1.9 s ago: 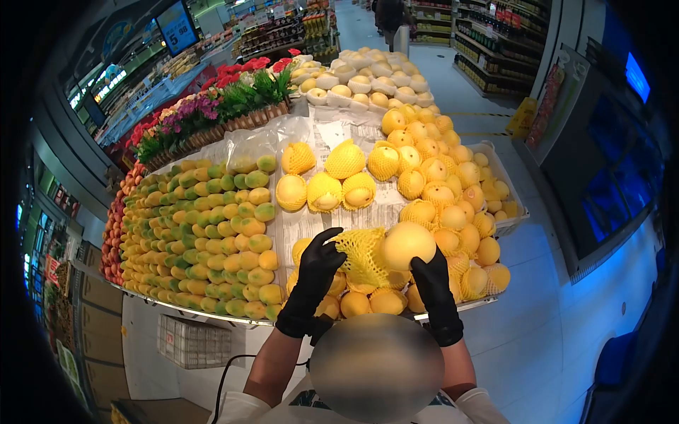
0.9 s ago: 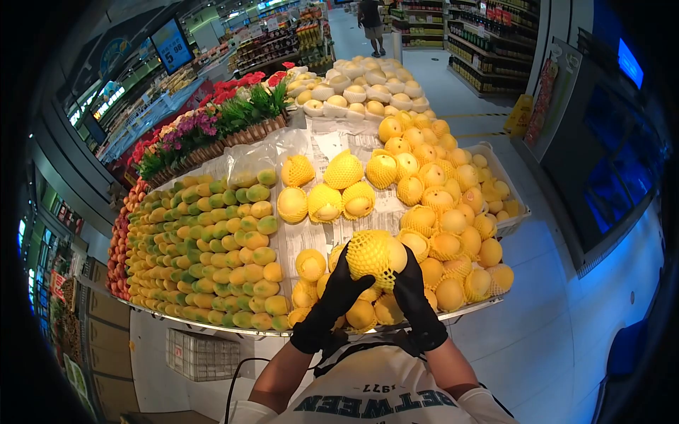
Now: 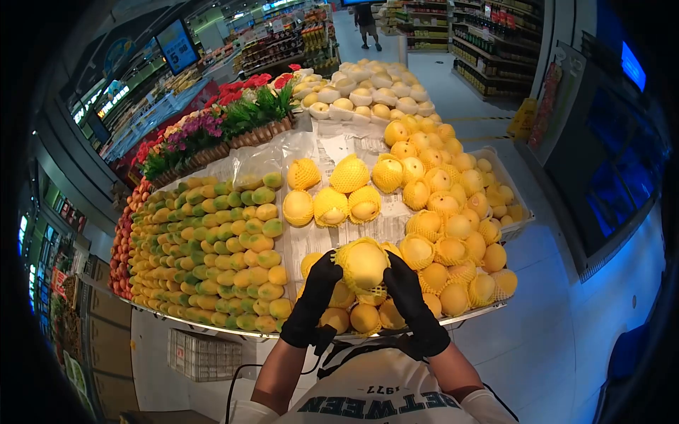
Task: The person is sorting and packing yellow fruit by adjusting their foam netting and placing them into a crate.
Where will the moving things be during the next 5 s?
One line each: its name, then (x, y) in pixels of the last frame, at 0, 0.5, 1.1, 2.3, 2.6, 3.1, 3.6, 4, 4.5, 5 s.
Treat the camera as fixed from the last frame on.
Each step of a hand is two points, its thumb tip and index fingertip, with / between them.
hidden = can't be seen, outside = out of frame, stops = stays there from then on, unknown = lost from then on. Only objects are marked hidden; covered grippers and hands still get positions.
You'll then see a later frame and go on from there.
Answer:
large yellow mango: (364, 265) (354, 278) (364, 291) (350, 266) (355, 267) (308, 242) (323, 254) stops
yellow foam net sleeve: (362, 270) (354, 280) (360, 292) (351, 266) (355, 267) (308, 242) (322, 254) stops
yellow mango in foam net: (313, 266) (313, 266) (313, 266) (313, 266) (303, 262) (298, 270) stops
left hand: (342, 268)/(346, 255) (343, 277)/(342, 261) (345, 297)/(341, 278) (314, 291)/(314, 253) (307, 277)/(313, 253) (300, 282)/(298, 258) (298, 288)/(296, 255) (298, 267)/(295, 240) (323, 269)/(325, 239) (320, 263)/(324, 234)
right hand: (380, 271)/(382, 253) (371, 277)/(374, 266) (359, 310)/(372, 272) (342, 272)/(356, 250) (343, 273)/(363, 253) (296, 250)/(316, 229) (314, 246)/(329, 240) (319, 247)/(329, 235) (329, 258)/(328, 240) (332, 255)/(334, 242)

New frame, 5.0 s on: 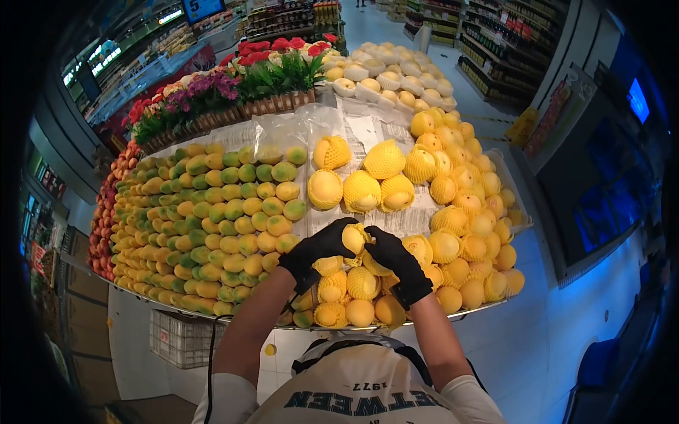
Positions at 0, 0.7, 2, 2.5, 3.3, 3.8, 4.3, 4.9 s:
left hand: (355, 253)/(358, 222) (326, 211)/(326, 218) (285, 285)/(289, 297) (336, 328)/(329, 322) (444, 320)/(447, 327) (483, 281)/(487, 289) (519, 267)/(516, 267) (522, 276)/(517, 276)
right hand: (366, 244)/(367, 230) (410, 233)/(410, 234) (433, 310)/(431, 316) (474, 323)/(469, 322) (512, 321)/(506, 323) (535, 277)/(530, 281) (558, 258)/(556, 263) (549, 244)/(544, 239)

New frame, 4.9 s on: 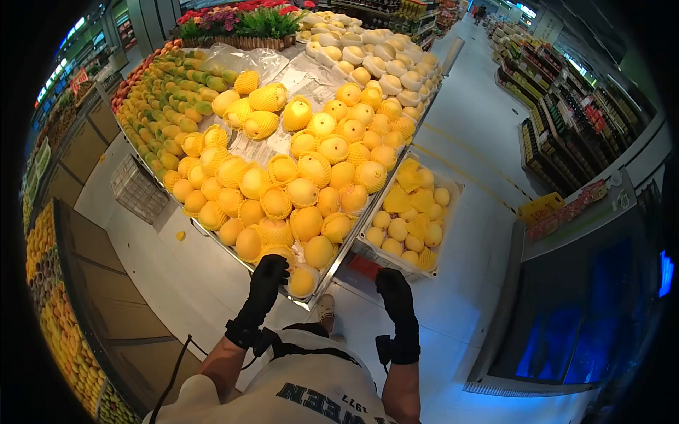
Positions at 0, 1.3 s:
left hand: (281, 263)/(283, 262) (305, 213)/(291, 201)
right hand: (377, 282)/(379, 273) (320, 194)/(317, 178)

